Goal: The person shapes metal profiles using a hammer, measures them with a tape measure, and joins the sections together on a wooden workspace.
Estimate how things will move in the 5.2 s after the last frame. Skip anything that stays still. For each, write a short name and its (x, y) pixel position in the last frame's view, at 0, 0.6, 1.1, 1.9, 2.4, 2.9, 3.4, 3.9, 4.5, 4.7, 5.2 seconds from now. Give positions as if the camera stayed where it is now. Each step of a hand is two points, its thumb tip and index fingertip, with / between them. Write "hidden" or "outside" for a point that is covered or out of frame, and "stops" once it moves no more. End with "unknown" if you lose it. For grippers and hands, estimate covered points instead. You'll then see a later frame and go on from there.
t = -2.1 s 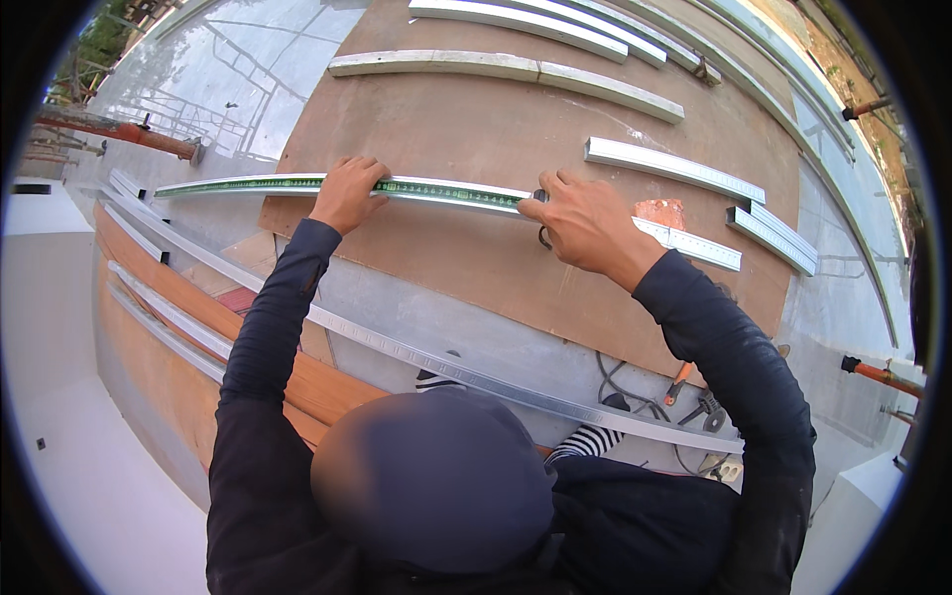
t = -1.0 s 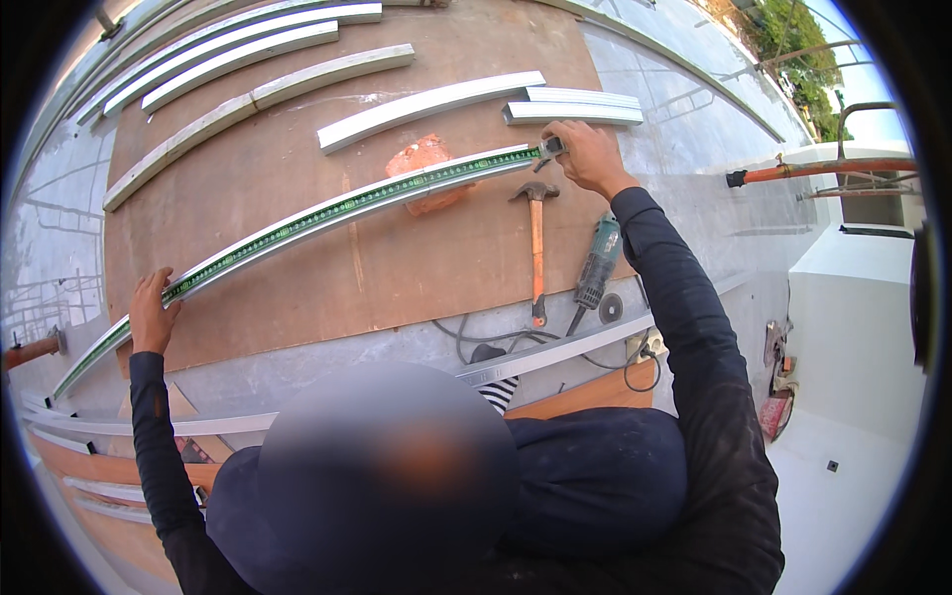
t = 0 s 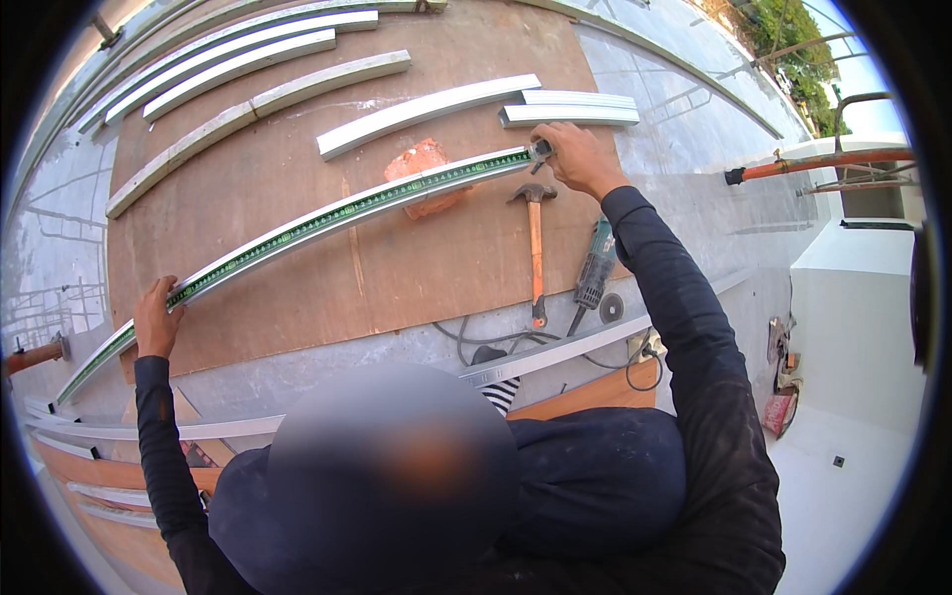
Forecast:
tape measure with green blade: (541, 149) (540, 149) (540, 149) (538, 149) (538, 149) (504, 133) (348, 257) (341, 286) (394, 302) (395, 303) (428, 296)
long silver metal profile: (268, 250) (268, 250) (268, 250) (268, 250) (268, 250) (268, 250) (268, 250) (268, 250) (268, 250) (268, 250) (289, 234)
left hand: (178, 311)/(172, 281) (178, 310)/(172, 280) (203, 293)/(190, 260) (255, 246)/(247, 245) (254, 247)/(247, 244) (239, 232)/(234, 235) (226, 322)/(217, 320) (281, 336)/(278, 346) (343, 327)/(329, 331) (341, 284)/(327, 263) (313, 245)/(293, 228)
right hand: (553, 157)/(539, 141) (553, 157)/(539, 141) (552, 155)/(538, 141) (546, 155)/(533, 140) (549, 154)/(534, 139) (508, 144)/(502, 119) (368, 275)/(360, 242) (364, 305)/(348, 274) (403, 316)/(395, 293) (403, 320)/(393, 296) (528, 247)/(545, 239)

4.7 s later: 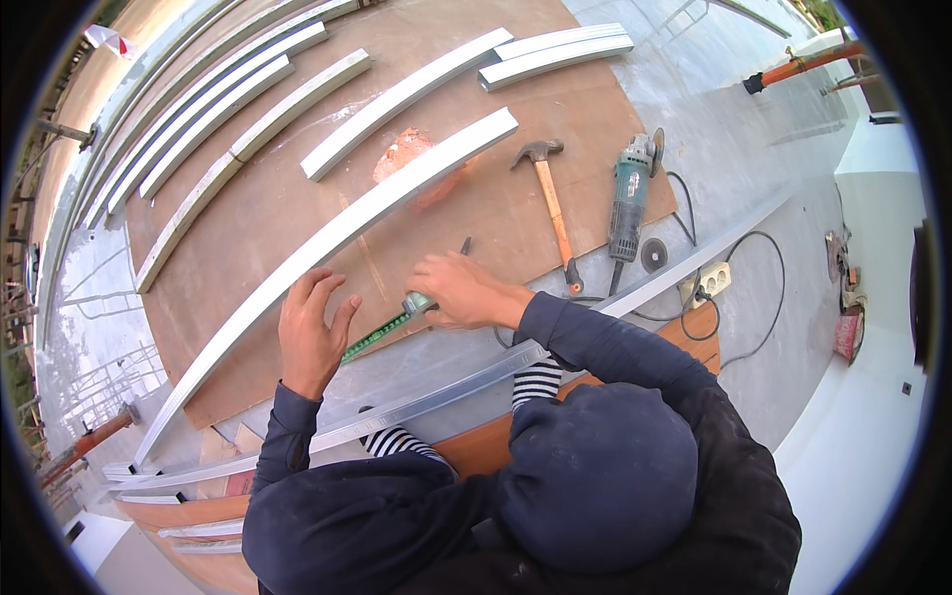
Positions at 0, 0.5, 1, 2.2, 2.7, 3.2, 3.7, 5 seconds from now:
tape measure with green blade: (419, 302) (452, 286) (452, 286) (452, 286) (452, 286) (452, 286) (433, 285) (472, 203)
claw hammer with orange handle: (555, 213) (557, 202) (573, 166) (609, 139) (544, 171) (566, 196) stops
long silver metal profile: (290, 272) (307, 257) (306, 259) (308, 261) (297, 268) (281, 278) stops
left hand: (355, 299)/(338, 282) (330, 263)/(308, 252) (329, 264)/(310, 255) (330, 266)/(314, 255) (324, 268)/(307, 257) (352, 278)/(339, 264) (408, 293)/(417, 296) (155, 435)/(167, 425)
right hand: (431, 317)/(416, 296) (548, 210)/(565, 197) (575, 165)/(564, 164) (597, 148)/(584, 151) (543, 173)/(538, 163) (505, 234)/(513, 193) (434, 301)/(424, 272) (496, 207)/(450, 217)

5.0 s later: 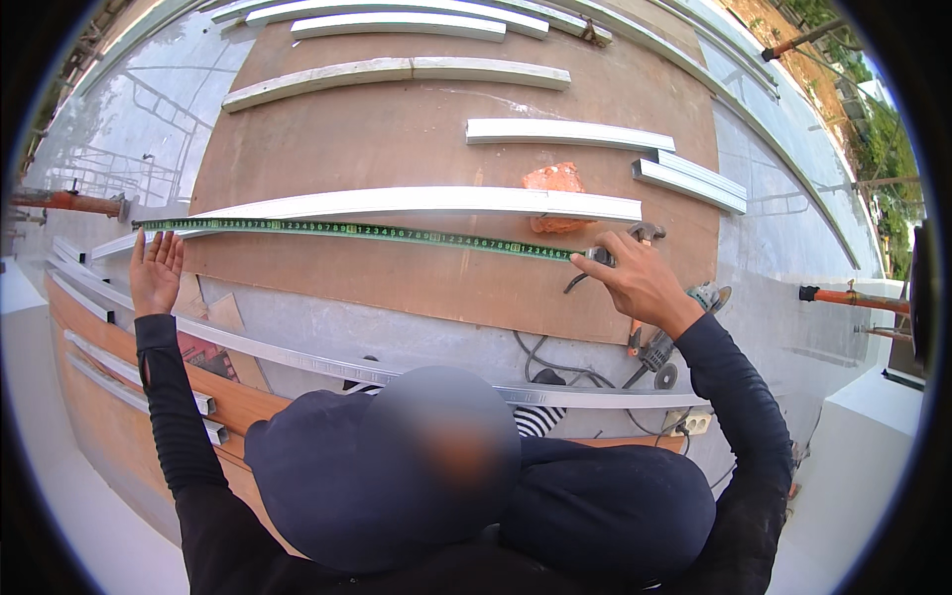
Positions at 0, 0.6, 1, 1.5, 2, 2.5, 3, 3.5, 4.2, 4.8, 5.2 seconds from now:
tape measure with green blade: (599, 260) (458, 213) (591, 217) (549, 208) (545, 196) (547, 195) (510, 211) (658, 217) (670, 222) (618, 206) (457, 261)
left hand: (142, 232)/(160, 232) (284, 208)/(310, 211) (171, 207)/(175, 204) (148, 221)/(152, 220) (151, 214)/(156, 215) (145, 210)/(146, 222) (308, 217)/(321, 169) (317, 210)/(322, 185) (311, 214)/(316, 191) (309, 205)/(307, 192) (295, 243)/(281, 246)
right hand: (612, 276)/(579, 259) (474, 236)/(432, 216) (619, 230)/(590, 210) (576, 225)/(539, 202) (564, 214)/(527, 196) (554, 215)/(521, 194) (519, 216)/(509, 198) (656, 226)/(655, 207) (669, 230)/(668, 210) (630, 220)/(631, 206) (459, 286)/(470, 265)

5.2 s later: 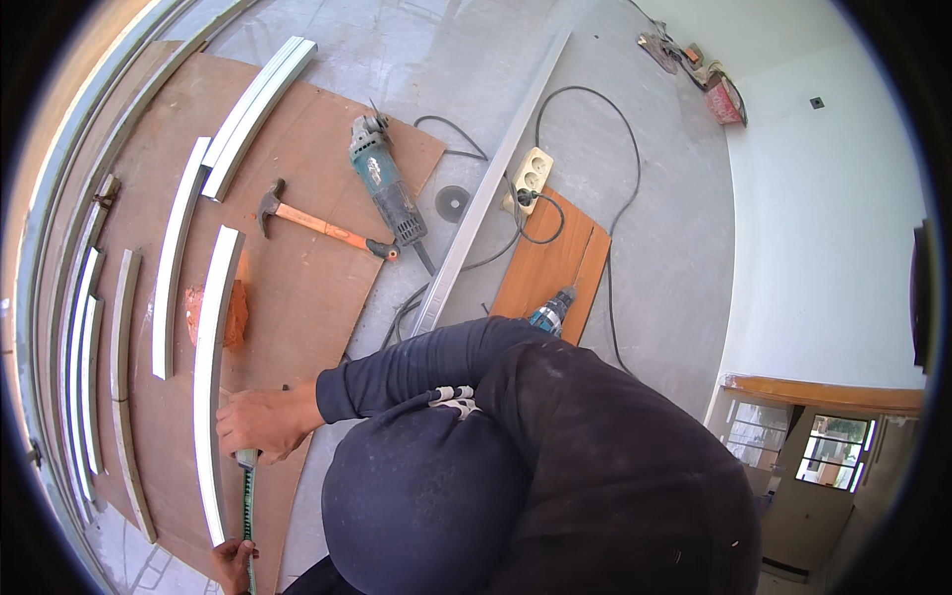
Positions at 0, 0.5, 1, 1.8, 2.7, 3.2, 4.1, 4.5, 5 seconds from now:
tape measure with green blade: (247, 452) (284, 514) (301, 464) (294, 306) stops
claw hammer with orange handle: (323, 228) (323, 228) (323, 228) (323, 228) (323, 228) (328, 198) (298, 232) (318, 151) (308, 207)
long silver metal profile: (205, 416) (205, 416) (205, 416) (207, 472) (203, 483) (201, 449) (201, 457) (201, 450) (202, 461)
left hand: (247, 543)/(251, 550) (276, 573)/(281, 583) (295, 512)/(297, 523) (238, 443)/(214, 446) (228, 433)/(213, 443) (233, 423)/(218, 431) stops
right hand: (265, 459)/(246, 451) (295, 520)/(278, 512) (313, 468)/(292, 461) (285, 321)/(254, 294) (248, 249)/(231, 222) (335, 211)/(336, 201) (304, 231)/(295, 220) (314, 157)/(310, 144) (305, 214)/(294, 195)

